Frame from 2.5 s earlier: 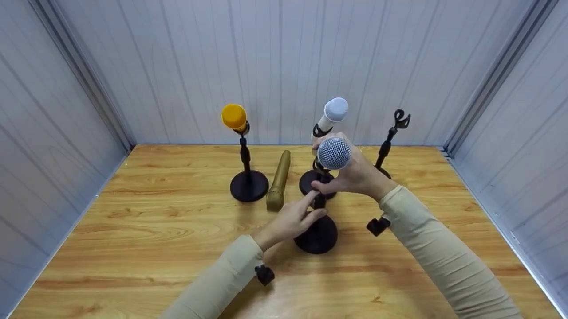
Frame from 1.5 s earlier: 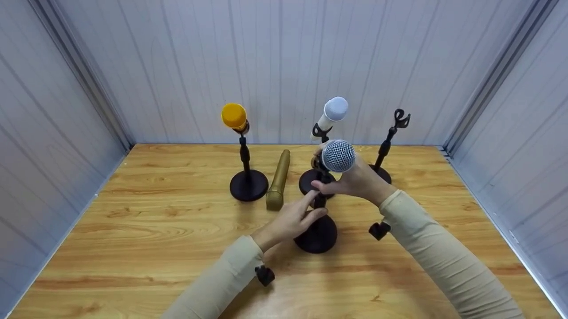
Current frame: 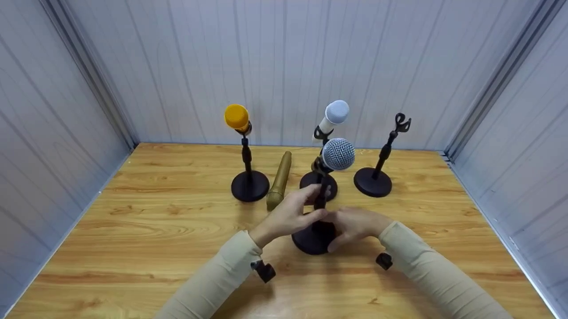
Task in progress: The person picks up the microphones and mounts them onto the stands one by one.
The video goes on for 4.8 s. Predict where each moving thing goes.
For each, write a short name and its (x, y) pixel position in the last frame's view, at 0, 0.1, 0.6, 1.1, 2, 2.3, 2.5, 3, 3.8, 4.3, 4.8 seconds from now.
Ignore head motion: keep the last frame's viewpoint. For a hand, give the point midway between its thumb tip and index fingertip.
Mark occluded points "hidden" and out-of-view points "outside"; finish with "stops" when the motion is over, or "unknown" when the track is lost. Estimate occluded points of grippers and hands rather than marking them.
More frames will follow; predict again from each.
black microphone with silver mesh head: (333, 157) (333, 157) (333, 157) (333, 157) (333, 157) (333, 157) (333, 157) (333, 157) (335, 155) (339, 143) (338, 140)
left hand: (327, 199) (327, 199) (326, 199) (326, 200) (323, 206) (325, 202) (325, 203) (325, 201) (325, 194) (330, 185) (331, 179)

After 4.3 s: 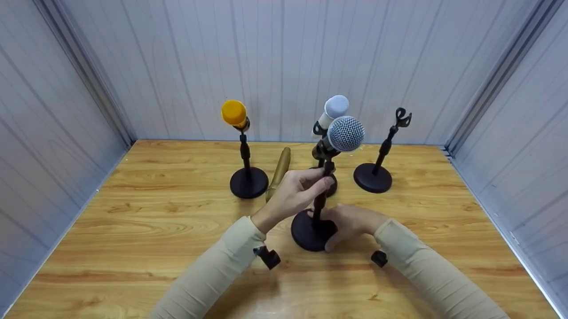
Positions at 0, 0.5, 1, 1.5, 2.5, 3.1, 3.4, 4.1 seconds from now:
right hand: (315, 232) (315, 232) (316, 234) (317, 215) (315, 200) stops

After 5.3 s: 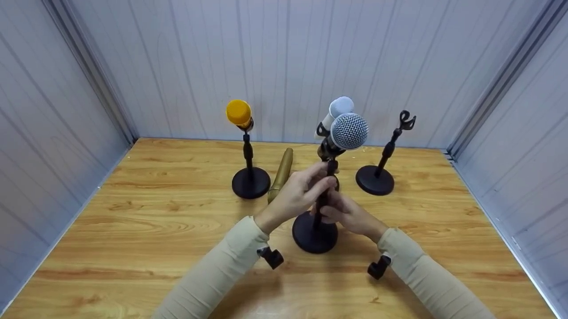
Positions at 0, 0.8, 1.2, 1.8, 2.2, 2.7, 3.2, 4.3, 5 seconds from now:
black microphone stand: (322, 198) (322, 199) (323, 199) (323, 199) (323, 200) (323, 199) (308, 200) (306, 200) (303, 188)
black microphone with silver mesh head: (343, 136) (343, 136) (343, 136) (343, 136) (343, 136) (343, 137) (323, 137) (319, 137) (316, 124)
left hand: (331, 174) (334, 176) (327, 181) (307, 218) (311, 226) (310, 227) (298, 227) (297, 222) (294, 208)
right hand: (316, 204) (315, 204) (322, 206) (320, 225) (320, 228) (319, 232) (306, 233) (304, 231) (301, 219)

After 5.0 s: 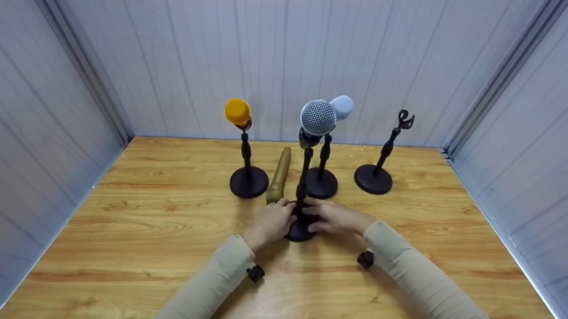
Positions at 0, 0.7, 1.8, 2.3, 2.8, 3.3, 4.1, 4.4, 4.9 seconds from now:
black microphone stand: (302, 187) (296, 175) stops
black microphone with silver mesh head: (315, 123) (305, 111) stops
gold microphone: (280, 177) (279, 171) (280, 170) (280, 171) (282, 174) (283, 168) (316, 171) (334, 168) (385, 168)
left hand: (293, 208) (287, 199) (269, 185) (258, 194) (258, 195) (257, 195) (289, 207) (308, 210) (350, 195)
right hand: (300, 219) (296, 206) (291, 176) (276, 173) (270, 174) (278, 169) (311, 169) (330, 167) (379, 161)

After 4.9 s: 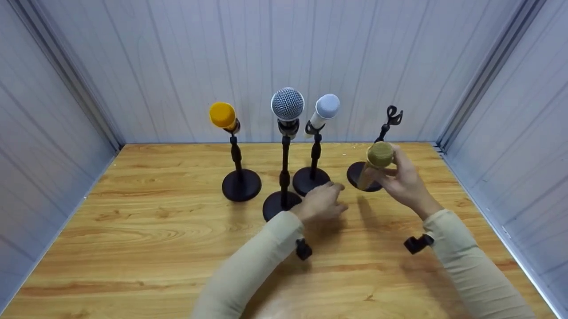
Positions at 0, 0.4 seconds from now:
gold microphone: (375, 165) (406, 169)
left hand: (343, 194) (360, 164)
right hand: (369, 158) (400, 157)

